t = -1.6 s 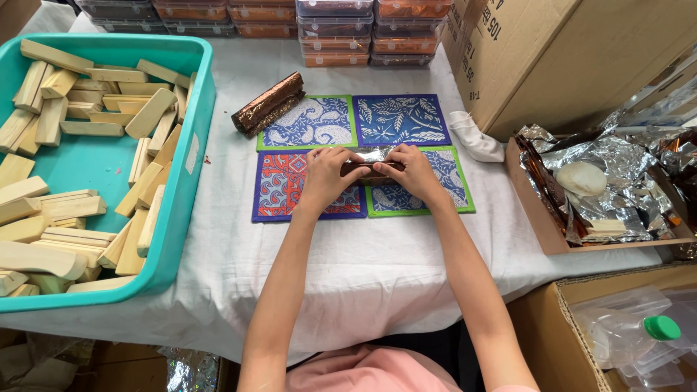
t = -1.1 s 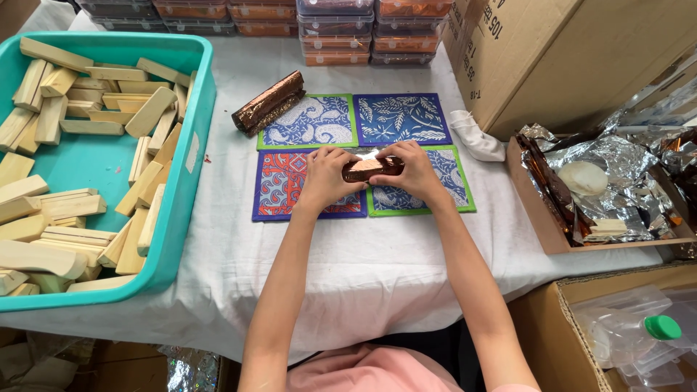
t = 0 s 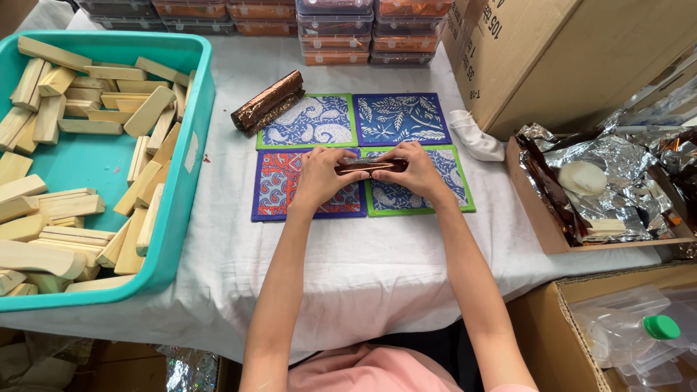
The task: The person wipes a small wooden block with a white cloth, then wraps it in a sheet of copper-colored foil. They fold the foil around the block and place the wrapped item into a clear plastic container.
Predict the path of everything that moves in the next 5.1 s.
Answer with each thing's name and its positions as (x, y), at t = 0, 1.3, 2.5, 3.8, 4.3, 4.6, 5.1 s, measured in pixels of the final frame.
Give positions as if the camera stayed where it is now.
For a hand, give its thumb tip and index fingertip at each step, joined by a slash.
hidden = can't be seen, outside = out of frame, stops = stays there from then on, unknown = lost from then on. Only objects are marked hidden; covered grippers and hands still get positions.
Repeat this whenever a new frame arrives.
copper foil-wrapped wooden block: (370, 167) (378, 157) (390, 131) (380, 164) stops
left hand: (367, 179)/(353, 162) (365, 173)/(346, 165) (360, 146)/(361, 141) (372, 176)/(366, 158) (369, 170)/(363, 152) (366, 175)/(361, 151) (364, 177)/(362, 151)
right hand: (375, 179)/(380, 162) (405, 133)/(416, 116) (403, 139)/(392, 132) (390, 149)/(388, 143) (385, 169)/(386, 150) (388, 176)/(385, 150) (388, 177)/(384, 150)

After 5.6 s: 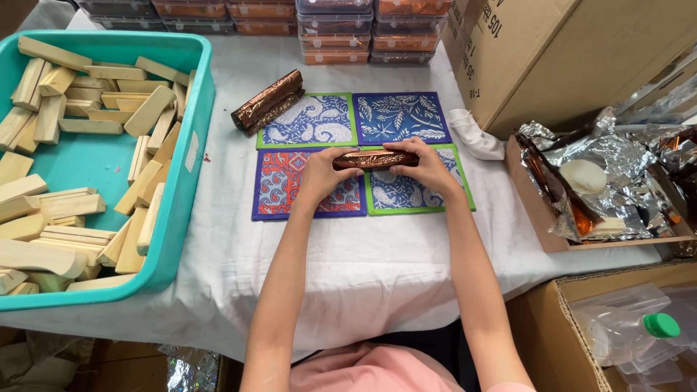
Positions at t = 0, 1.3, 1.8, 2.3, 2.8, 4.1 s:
copper foil-wrapped wooden block: (376, 160) (304, 108) (284, 99) (281, 101) (277, 102) (284, 105)
left hand: (361, 174)/(355, 149) (289, 119)/(288, 123) (265, 107)/(258, 109) (265, 121)/(256, 116) (260, 115)/(246, 114) (407, 183)/(396, 161)
right hand: (390, 174)/(385, 145) (329, 95)/(333, 93) (304, 79)/(316, 83) (296, 83)/(315, 87) (294, 77)/(317, 89) (460, 133)/(463, 119)

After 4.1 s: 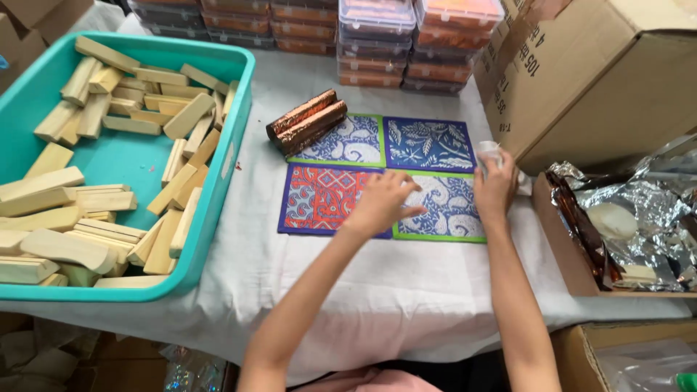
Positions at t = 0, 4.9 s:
white cloth: (495, 161) (412, 197)
left hand: (421, 210)/(412, 188) (406, 195)/(394, 184)

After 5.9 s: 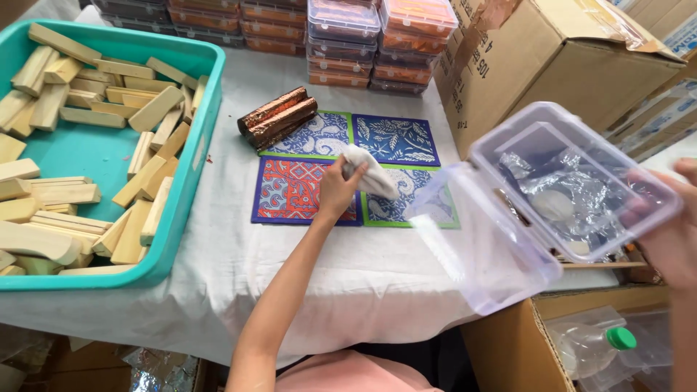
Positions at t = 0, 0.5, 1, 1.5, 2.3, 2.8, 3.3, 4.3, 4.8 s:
white cloth: (368, 172) (308, 141) (288, 138) (359, 158) (380, 156) (438, 153) (436, 157) (424, 159) (431, 152)
clear hinged plastic container: hidden (374, 145) (372, 165) (382, 164) (382, 164) (382, 164) (382, 159) (363, 143) (367, 144)
left hand: (371, 171)/(361, 164) (309, 143)/(303, 143) (292, 143)/(284, 141) (350, 154)/(335, 146) (370, 163)/(349, 135) (371, 169)/(365, 149) (342, 168)/(310, 147) (333, 151)/(298, 129) (337, 165)/(321, 139)

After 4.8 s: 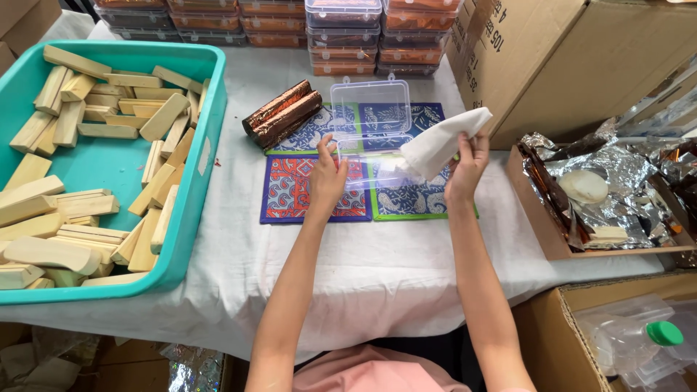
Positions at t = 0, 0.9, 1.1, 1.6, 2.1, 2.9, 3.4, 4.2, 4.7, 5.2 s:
white cloth: (441, 143) (381, 157) (377, 159) (371, 144) (375, 155) (380, 160) (368, 157) (356, 172) (379, 173) (382, 169)
left hand: (345, 162)/(327, 137) (346, 160)/(334, 140) (350, 159)/(340, 142) (356, 148)/(335, 129) (366, 162)/(353, 136) (349, 159)/(342, 137) (342, 156)/(338, 141) (339, 156)/(332, 141) stops
right hand: (463, 136)/(464, 128) (374, 172)/(384, 168) (374, 176)/(382, 167) (398, 120)/(387, 120) (398, 151)/(401, 126) (395, 156)/(404, 135) (381, 164)/(378, 154) (360, 178)/(352, 180) (394, 177)/(382, 179) (354, 170)/(341, 163)

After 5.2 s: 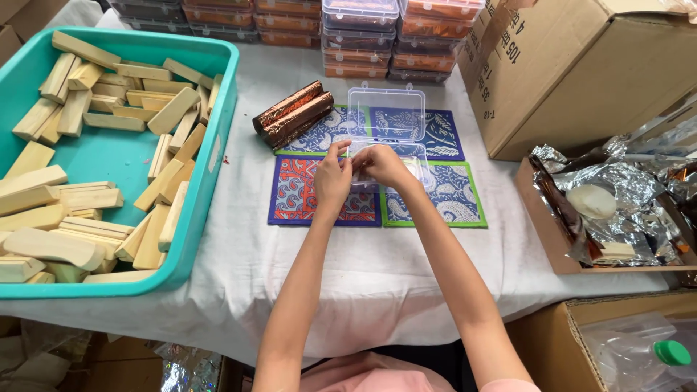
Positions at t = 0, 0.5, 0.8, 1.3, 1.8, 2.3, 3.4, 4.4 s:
white cloth: (393, 173) (396, 169) (392, 169) (363, 177) (358, 163) (393, 164) (363, 160) (381, 170)
right hand: (365, 172)/(353, 164) (404, 169)/(388, 161) (400, 173)/(397, 165) (371, 182)/(364, 175) (362, 159)/(358, 155) (402, 158)/(400, 158) (366, 158)/(364, 151) (384, 165)/(389, 165)

